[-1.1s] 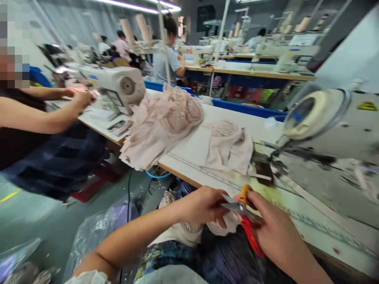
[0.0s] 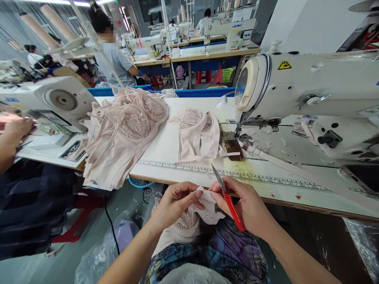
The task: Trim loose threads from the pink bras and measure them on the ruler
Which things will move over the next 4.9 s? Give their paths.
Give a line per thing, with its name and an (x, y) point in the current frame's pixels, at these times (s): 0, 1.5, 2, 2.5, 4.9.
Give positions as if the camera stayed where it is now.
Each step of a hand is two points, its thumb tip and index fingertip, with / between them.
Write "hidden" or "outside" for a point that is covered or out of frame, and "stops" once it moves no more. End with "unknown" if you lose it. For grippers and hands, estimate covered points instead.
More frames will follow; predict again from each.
red and yellow scissors: (229, 200) hidden hidden (226, 221) (279, 219)
pink lace bra: (189, 219) (141, 220) (166, 227) (186, 232) (166, 221)
pink lace bra: (197, 135) (197, 135) (197, 135) (197, 135) (226, 229)
left hand: (206, 191)/(204, 196) (194, 213)/(203, 204) unknown

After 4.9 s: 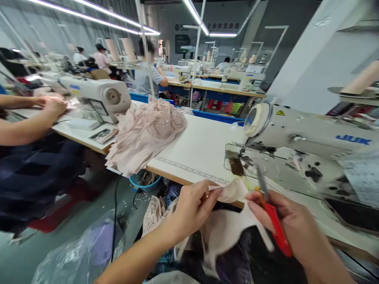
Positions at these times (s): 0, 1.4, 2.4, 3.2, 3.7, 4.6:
red and yellow scissors: (270, 211) (252, 215) (257, 221) (269, 242) (271, 247) (261, 234)
pink lace bra: (228, 219) (234, 220) (236, 241) (238, 241) (238, 233) (231, 222)
left hand: (220, 189)/(216, 199) (235, 204)/(233, 210) (240, 218)/(230, 224) (227, 220)/(225, 230) (227, 218)/(226, 229) (221, 211)/(227, 197)
right hand: (250, 203)/(249, 201) (246, 208)/(257, 217) (236, 217)/(243, 221) (250, 237)/(250, 238) (254, 231)/(258, 239) (260, 233)/(256, 230)

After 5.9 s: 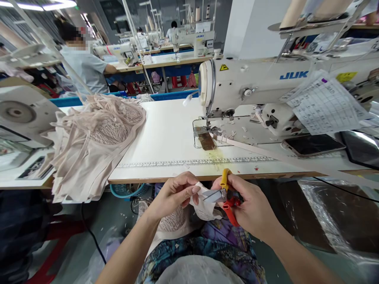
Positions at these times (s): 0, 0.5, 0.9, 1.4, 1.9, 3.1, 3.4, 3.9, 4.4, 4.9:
red and yellow scissors: (225, 197) (224, 199) (241, 198) (234, 201) (240, 195) (237, 128) stops
pink lace bra: (203, 204) (203, 210) (197, 207) (199, 215) (195, 210) (158, 130) (160, 132) (152, 133) stops
left hand: (200, 188)/(201, 191) (200, 192)/(198, 194) (198, 192)/(195, 194) (198, 197)/(194, 200) (198, 198)/(199, 199) (176, 159)/(177, 149) (167, 152)/(171, 154) (143, 149)/(146, 142) (156, 160)/(163, 159) (149, 163)/(155, 162)
right hand: (221, 195)/(220, 193) (224, 198)/(222, 195) (226, 203)/(246, 195) (232, 194)/(244, 198) (223, 193)/(228, 192) (237, 126)/(239, 128) (209, 152)/(204, 150) (183, 155)/(177, 152) (185, 156)/(176, 156) (181, 158)/(172, 159)

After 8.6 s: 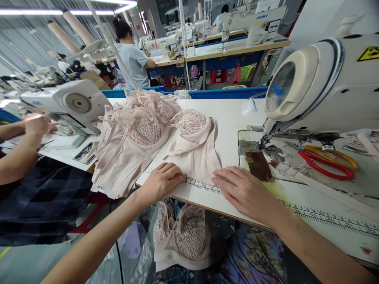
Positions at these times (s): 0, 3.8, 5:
pink lace bra: (192, 142) (225, 130) (202, 144)
right hand: (224, 185)/(212, 181) (230, 172)/(227, 171) (239, 179)/(225, 177)

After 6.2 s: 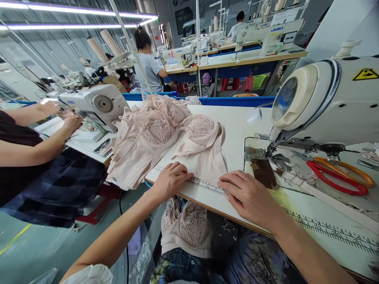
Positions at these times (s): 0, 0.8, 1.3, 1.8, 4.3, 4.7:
pink lace bra: (200, 147) (202, 146) (202, 145) (201, 150) outside outside
left hand: (186, 175)/(192, 175) (188, 176)/(191, 176) (187, 175)/(191, 176) (181, 165)/(185, 164) unknown
right hand: (228, 190)/(217, 186) (229, 189)/(219, 186) (229, 189)/(219, 184) (220, 195)/(220, 195) outside outside

